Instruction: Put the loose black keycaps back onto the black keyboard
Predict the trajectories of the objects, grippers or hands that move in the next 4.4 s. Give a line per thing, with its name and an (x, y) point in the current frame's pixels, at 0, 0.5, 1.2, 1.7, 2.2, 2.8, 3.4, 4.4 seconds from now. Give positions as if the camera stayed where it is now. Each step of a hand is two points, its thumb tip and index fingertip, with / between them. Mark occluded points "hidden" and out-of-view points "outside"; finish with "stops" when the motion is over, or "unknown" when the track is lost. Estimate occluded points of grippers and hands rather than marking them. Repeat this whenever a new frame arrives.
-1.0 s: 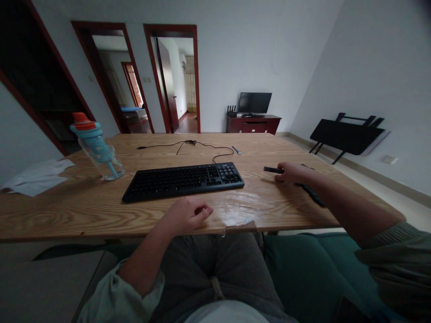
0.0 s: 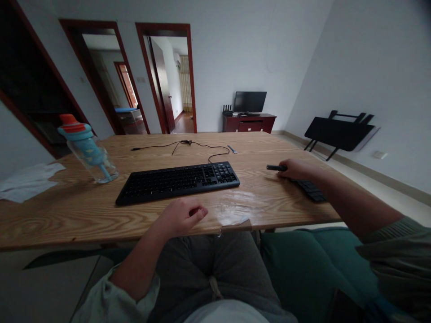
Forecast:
black keycap puller tool: (276, 168) (262, 164) (237, 157) (238, 164) (238, 163) (239, 166) (232, 157) (220, 155)
left hand: (206, 211)/(200, 219) (206, 208)/(201, 218) (216, 177)/(214, 176) (216, 179)/(216, 179) (216, 179)/(218, 180) (217, 179)/(218, 182) (203, 168)/(201, 170) (202, 170)/(202, 168)

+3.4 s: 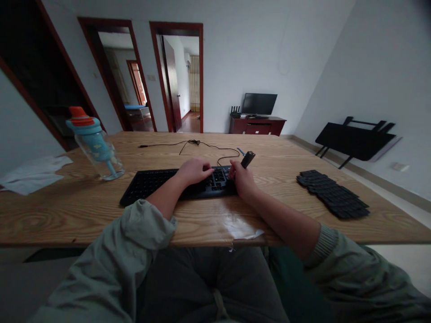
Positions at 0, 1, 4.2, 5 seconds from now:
black keycap puller tool: (246, 161) (234, 158) (303, 178) (322, 149)
right hand: (231, 160)/(234, 171) (223, 161)/(228, 169) (304, 191)/(302, 188) (306, 159)/(305, 161)

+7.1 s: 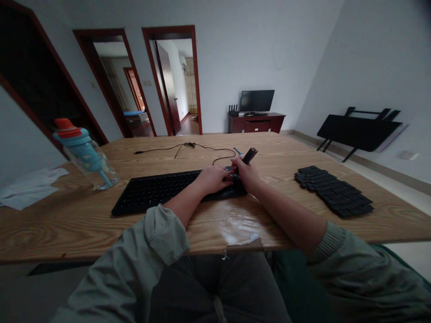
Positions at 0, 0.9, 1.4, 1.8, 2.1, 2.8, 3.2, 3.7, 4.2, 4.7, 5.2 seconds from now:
black keycap puller tool: (248, 157) (242, 155) (238, 154) (225, 159) (243, 152) (306, 179) (282, 206) (293, 211) (299, 214) (311, 201) (313, 200)
black keycap: hidden hidden hidden hidden hidden (278, 203) (281, 202) (285, 201) (290, 200) hidden hidden
left hand: (231, 183)/(229, 183) (207, 171)/(207, 171) stops
right hand: (232, 161)/(234, 166) (228, 155)/(232, 167) (226, 156)/(231, 166) (218, 161)/(225, 170) (230, 154)/(235, 163) (290, 186)/(295, 190) (283, 209)/(271, 206) (297, 212)/(286, 203) (303, 214)/(290, 203) (314, 206)/(308, 195) (317, 203)/(312, 195)

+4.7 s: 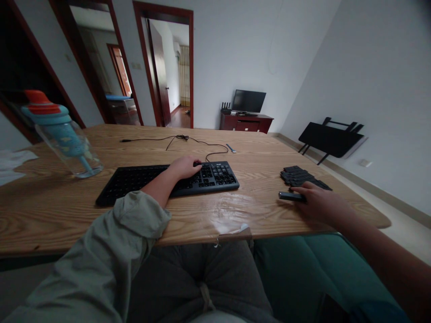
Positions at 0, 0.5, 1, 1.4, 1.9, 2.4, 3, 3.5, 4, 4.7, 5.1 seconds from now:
black keycap puller tool: (292, 196) (294, 195) (294, 196) (313, 178) (243, 148) (243, 155) (242, 159) stops
left hand: (201, 167)/(201, 164) (202, 167)/(202, 165) (201, 167)/(202, 165) (201, 166)/(202, 165) (202, 165)/(203, 163) (217, 177)/(220, 176) (216, 177)/(218, 176) stops
right hand: (295, 200)/(290, 191) (297, 197)/(293, 191) (298, 198)/(293, 189) (303, 181)/(298, 179) (230, 142)/(226, 157) (228, 154)/(230, 167) (226, 159)/(229, 168) (226, 160)/(226, 167) (226, 159)/(225, 164) (226, 160)/(224, 165) (226, 163)/(226, 169)

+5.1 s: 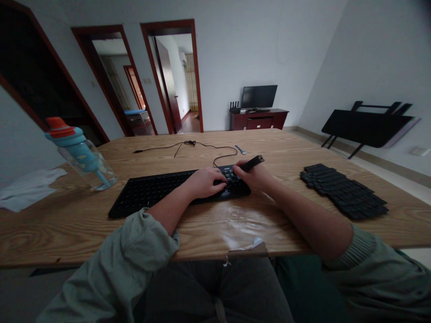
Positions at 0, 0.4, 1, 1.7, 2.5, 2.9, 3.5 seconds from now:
black keycap puller tool: (251, 164) (251, 164) (250, 164) (242, 158) (237, 153) (228, 157) (245, 150)
left hand: (225, 186)/(227, 184) (225, 185)/(227, 184) (221, 182)/(227, 180) (209, 173)/(213, 172) (210, 173)/(213, 171) stops
right hand: (234, 167)/(234, 173) (235, 170)/(235, 175) (234, 170)/(235, 173) (226, 162)/(230, 168) (224, 159)/(228, 164) (219, 161)/(224, 168) (232, 155)/(236, 161)

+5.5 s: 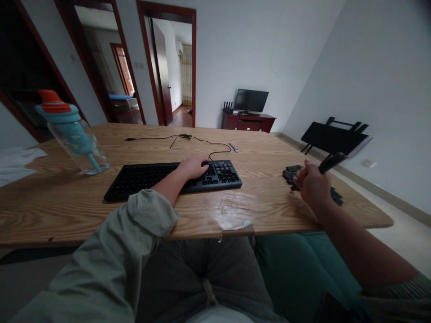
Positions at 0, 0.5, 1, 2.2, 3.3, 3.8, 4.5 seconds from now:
black keycap puller tool: (330, 162) (353, 177) (302, 189) (302, 188) (301, 188) (312, 179) (245, 152)
right hand: (303, 159)/(308, 174) (332, 181)/(331, 182) (304, 194)/(302, 192) (299, 195)/(303, 196) (302, 196)/(301, 193) (309, 182)/(311, 181) (230, 148)/(230, 155)

